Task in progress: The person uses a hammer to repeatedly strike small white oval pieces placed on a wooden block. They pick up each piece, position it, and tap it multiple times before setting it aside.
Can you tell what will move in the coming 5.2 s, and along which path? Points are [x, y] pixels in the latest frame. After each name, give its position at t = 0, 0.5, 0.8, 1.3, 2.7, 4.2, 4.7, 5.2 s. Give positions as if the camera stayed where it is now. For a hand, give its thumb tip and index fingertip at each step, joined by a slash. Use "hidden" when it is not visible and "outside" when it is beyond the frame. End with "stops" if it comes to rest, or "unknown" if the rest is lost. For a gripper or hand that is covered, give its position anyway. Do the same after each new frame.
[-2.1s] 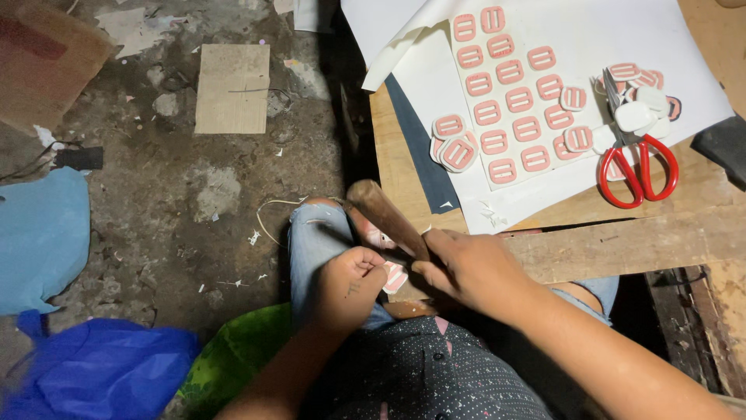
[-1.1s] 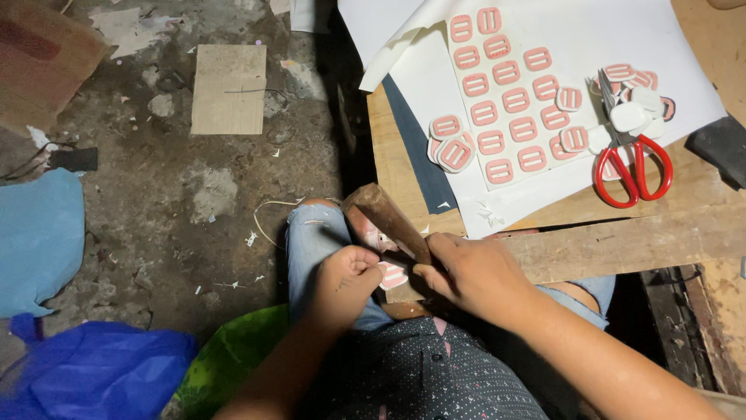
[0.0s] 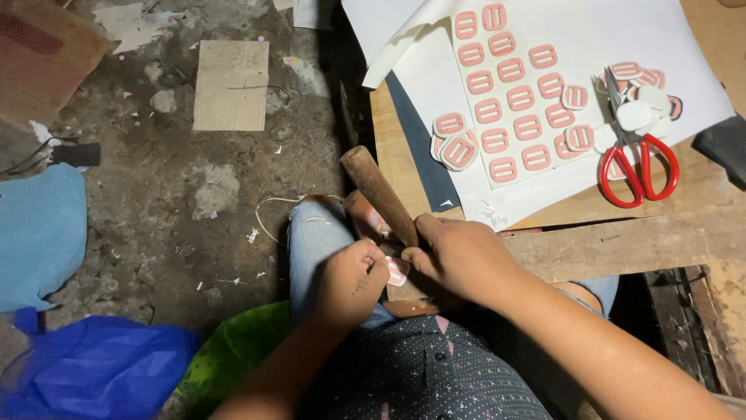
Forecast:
wooden-handled hammer: [390, 209] [385, 209] [389, 222] [394, 210] [399, 209] [397, 231] [398, 219] [400, 207]
right hand: [410, 255]/[430, 239] [409, 254]/[428, 238] [417, 262]/[434, 244] [415, 260]/[434, 241] [415, 262]/[437, 249] [416, 272]/[438, 257] [418, 267]/[440, 249] [415, 262]/[435, 246]

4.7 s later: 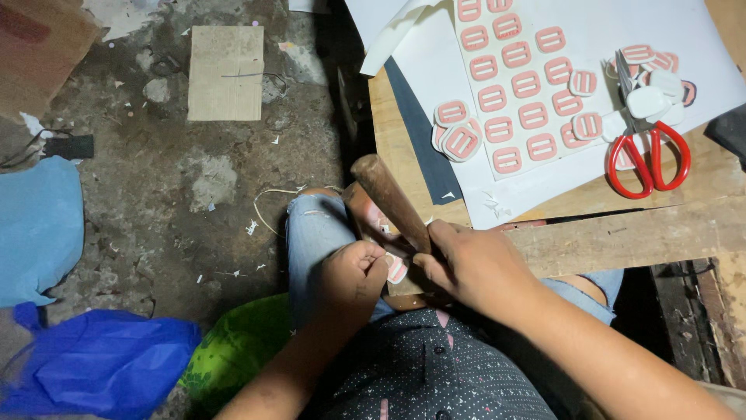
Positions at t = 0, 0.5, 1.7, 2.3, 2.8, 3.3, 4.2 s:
wooden-handled hammer: [399, 212] [400, 200] [379, 237] [519, 247] [491, 283] [447, 263] [437, 267]
left hand: [384, 260]/[383, 263] [388, 264]/[391, 260] [391, 265]/[385, 264] [391, 272]/[390, 262] [399, 269]/[399, 261] [405, 270]/[382, 254] [386, 263]/[385, 250]
right hand: [419, 261]/[442, 243] [416, 256]/[437, 240] [422, 269]/[433, 246] [503, 250]/[485, 220] [480, 295]/[451, 240] [439, 284]/[433, 261] [431, 293]/[431, 275]

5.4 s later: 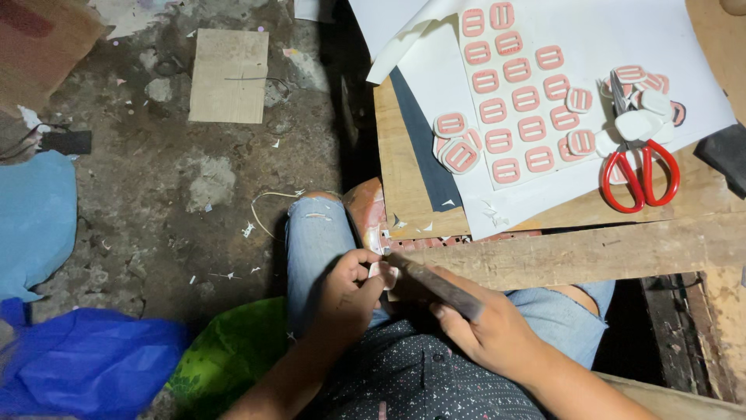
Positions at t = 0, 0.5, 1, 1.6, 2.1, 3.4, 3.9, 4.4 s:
wooden-handled hammer: [441, 296] [435, 288] [446, 291] [475, 286] [480, 287] [480, 287] [473, 285] [488, 292]
white oval piece with pink buckle: [382, 275] [388, 273] [388, 276] [389, 259] [446, 271] [577, 128] stops
white oval piece with pink buckle: [459, 156] [459, 156] [459, 156] [459, 156] [459, 156] [465, 177] [392, 257] [392, 268]
left hand: [386, 281]/[383, 269] [381, 279]/[380, 257] [388, 277]/[378, 270] [378, 276]/[374, 269] [427, 288]/[426, 282] [427, 264]/[416, 226] [388, 261]/[396, 243] [387, 263]/[391, 258]
right hand: [440, 313]/[426, 271] [433, 306]/[424, 267] [445, 308]/[432, 267] [469, 301]/[459, 264] [446, 283]/[451, 252] [474, 188]/[475, 187] [502, 312]/[490, 263] [518, 340]/[528, 287]

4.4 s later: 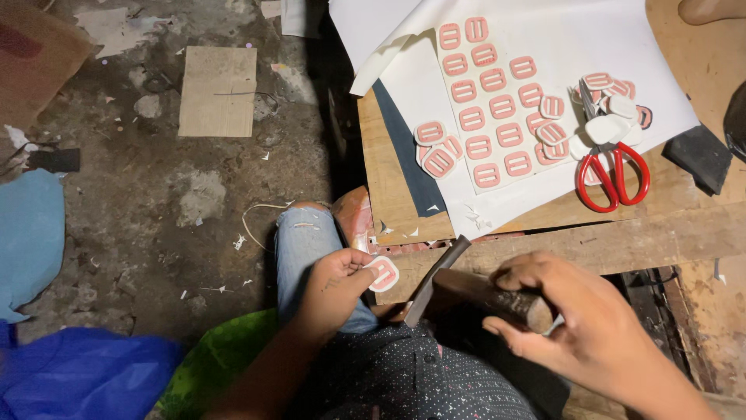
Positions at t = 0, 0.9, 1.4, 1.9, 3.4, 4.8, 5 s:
wooden-handled hammer: [472, 293] [378, 242] [376, 226] [383, 224] [378, 238] [384, 217] [380, 218]
right hand: [502, 339]/[510, 286] [406, 278]/[426, 262] [400, 270]/[419, 254] [402, 270]/[422, 251] [406, 273]/[423, 253] [403, 265]/[420, 245] [401, 263]/[419, 243]

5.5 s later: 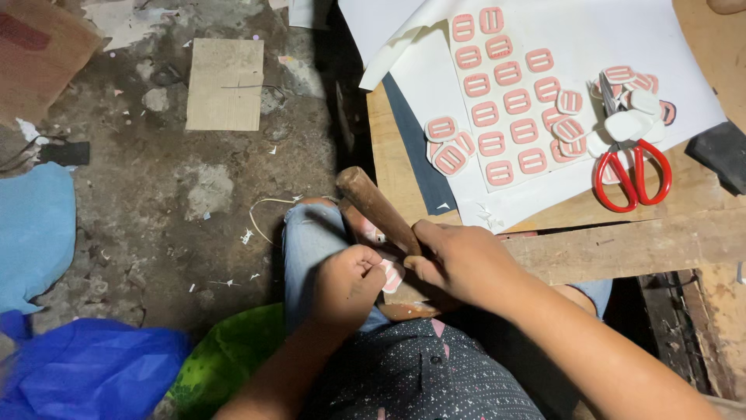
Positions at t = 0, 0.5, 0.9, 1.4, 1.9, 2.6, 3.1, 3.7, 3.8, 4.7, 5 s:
wooden-handled hammer: [387, 218] [395, 220] [394, 215] [401, 223] [402, 235] [400, 210] [400, 210] [387, 213] [393, 205] [391, 228] [399, 218]
right hand: [411, 263]/[427, 244] [416, 269]/[432, 249] [411, 265]/[428, 246] [416, 271]/[434, 253] [416, 278]/[437, 261] [410, 264]/[431, 250] [413, 265]/[432, 248] [414, 261]/[429, 239] [411, 256]/[427, 235] [417, 271]/[434, 252] [414, 269]/[431, 250]

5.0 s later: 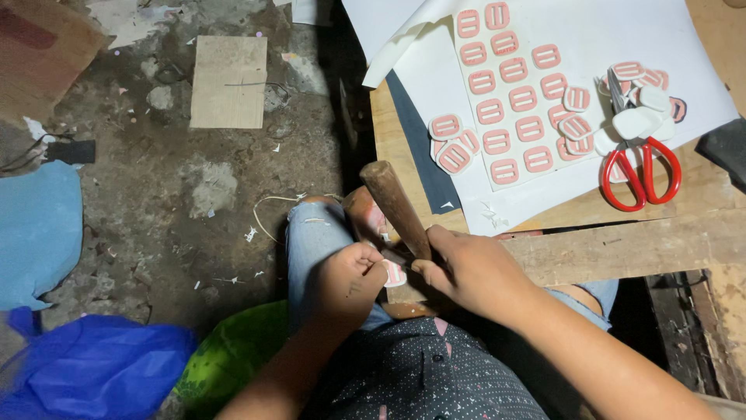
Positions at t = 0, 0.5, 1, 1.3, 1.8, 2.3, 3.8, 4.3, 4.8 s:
wooden-handled hammer: [402, 217] [405, 225] [411, 222] [402, 208] [402, 208] [407, 214] [387, 240] [533, 260] [484, 286]
left hand: [380, 273]/[382, 273] [382, 269]/[383, 265] [384, 269]/[385, 265] [386, 267]/[390, 264] [386, 267]/[390, 264] [386, 267]/[387, 262] [384, 275]/[382, 268] [383, 274]/[384, 270] [401, 275]/[394, 269]
right hand: [418, 268]/[435, 249] [418, 272]/[442, 257] [422, 273]/[445, 258] [416, 263]/[436, 247] [413, 261]/[432, 246] [417, 270]/[437, 253] [423, 273]/[434, 250] [498, 256]/[493, 227] [515, 274]/[478, 243]

